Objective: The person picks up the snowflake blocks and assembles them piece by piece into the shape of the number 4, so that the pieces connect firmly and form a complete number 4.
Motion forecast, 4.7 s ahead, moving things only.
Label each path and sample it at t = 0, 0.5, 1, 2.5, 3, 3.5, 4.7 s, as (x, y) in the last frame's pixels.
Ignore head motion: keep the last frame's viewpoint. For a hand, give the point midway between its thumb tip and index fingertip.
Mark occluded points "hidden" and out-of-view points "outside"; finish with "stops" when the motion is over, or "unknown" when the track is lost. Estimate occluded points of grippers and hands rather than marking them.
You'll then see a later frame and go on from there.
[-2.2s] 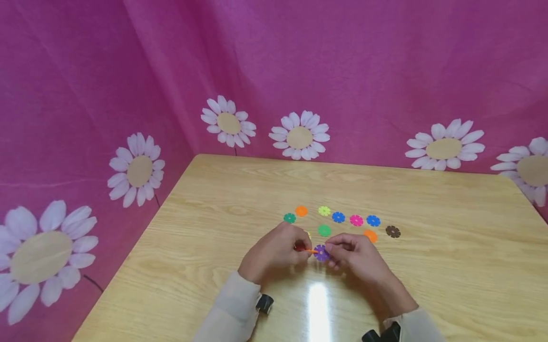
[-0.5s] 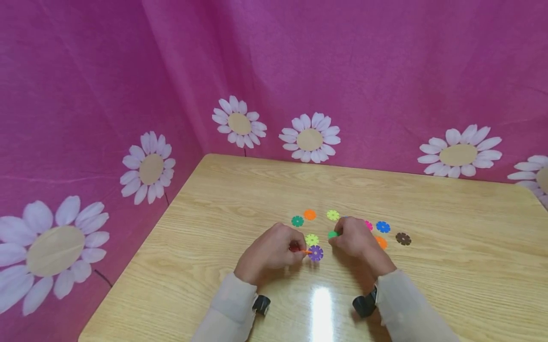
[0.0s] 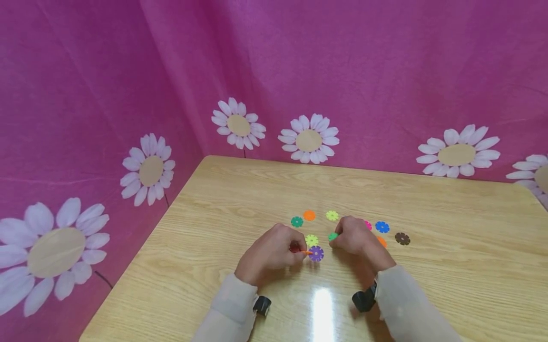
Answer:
multicolored chain of snowflake blocks: (308, 253) (309, 252) (312, 253) (316, 255) stops
light green snowflake block: (333, 237) (339, 241) (340, 248) (335, 255) (336, 257) (337, 255) (350, 255)
right hand: (334, 238) (340, 238) (341, 245) (335, 255) (337, 257) (338, 254) (348, 255)

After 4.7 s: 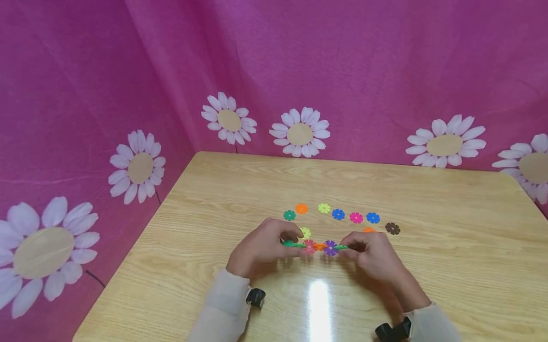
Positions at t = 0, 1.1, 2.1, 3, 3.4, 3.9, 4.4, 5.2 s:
multicolored chain of snowflake blocks: (311, 247) (316, 247) (313, 251) (304, 254) (299, 255) (298, 254) (301, 253) (308, 251)
light green snowflake block: (342, 247) (350, 250) (345, 254) (336, 259) (331, 259) (329, 259) (333, 258) (338, 256)
left hand: (307, 243) (293, 244) (291, 246) (281, 249) (275, 249) (274, 249) (278, 247) (285, 246)
right hand: (340, 247) (346, 251) (344, 253) (313, 223) (306, 230) (304, 233) (310, 231) (305, 230)

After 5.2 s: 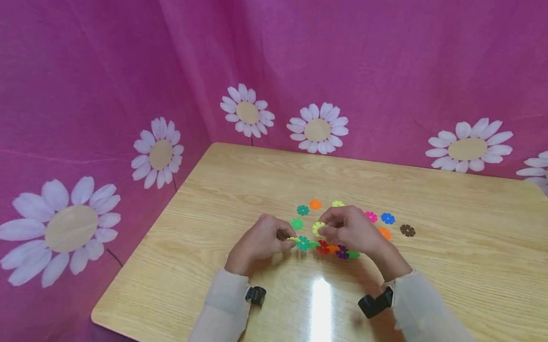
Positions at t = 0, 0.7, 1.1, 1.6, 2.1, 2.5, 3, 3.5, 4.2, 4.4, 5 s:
multicolored chain of snowflake blocks: (322, 247) (303, 245) (306, 247) (308, 248) (307, 248) (307, 248) (318, 249) (311, 250) (308, 252) stops
yellow snowflake block: (319, 229) (308, 239) (309, 240) (308, 241) (307, 241) (305, 242) (298, 241) (291, 245) (287, 245) stops
left hand: (299, 240) (300, 241) (302, 241) (303, 242) (303, 241) (301, 242) (294, 242) (286, 246) (282, 246) stops
right hand: (320, 226) (312, 235) (311, 235) (310, 236) (309, 236) (307, 237) (305, 228) (305, 219) (298, 222) (297, 224) (301, 225)

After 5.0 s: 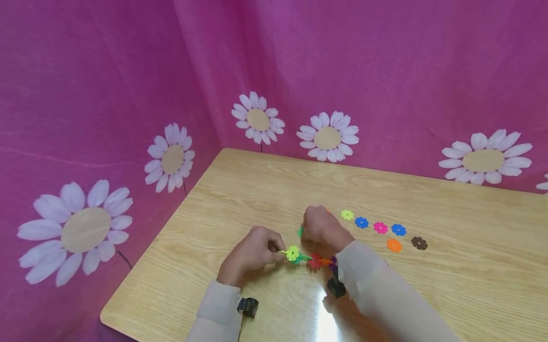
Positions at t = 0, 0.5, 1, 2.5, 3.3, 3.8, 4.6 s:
light green snowflake block: (301, 233) (302, 237) (307, 239) (309, 248) stops
right hand: (309, 233) (309, 234) (311, 237) (315, 251) (313, 249) (316, 249) (325, 243)

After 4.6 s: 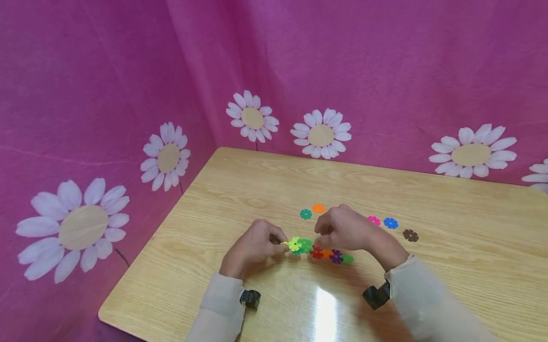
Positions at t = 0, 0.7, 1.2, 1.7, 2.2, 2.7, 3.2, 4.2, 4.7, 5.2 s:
orange snowflake block: (386, 238) (386, 238) (386, 238) (386, 239) (386, 237) (385, 238) (382, 237) (356, 232) (342, 234) (329, 238)
right hand: (318, 237) (351, 231) (374, 230) (386, 232) (385, 237) (385, 238) (378, 238) (354, 235) (343, 237) (331, 240)

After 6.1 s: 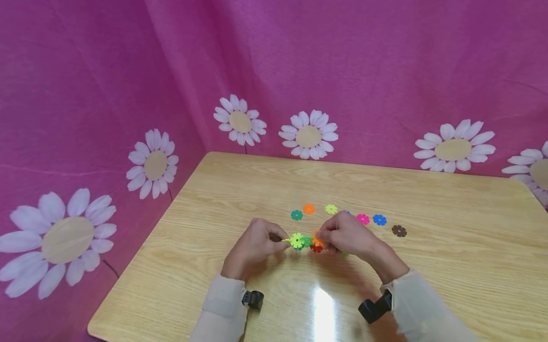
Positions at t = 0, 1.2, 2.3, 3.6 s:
brown snowflake block: (399, 230) (399, 230) (397, 231) (377, 228)
right hand: (321, 238) (345, 228) (400, 225) (375, 229)

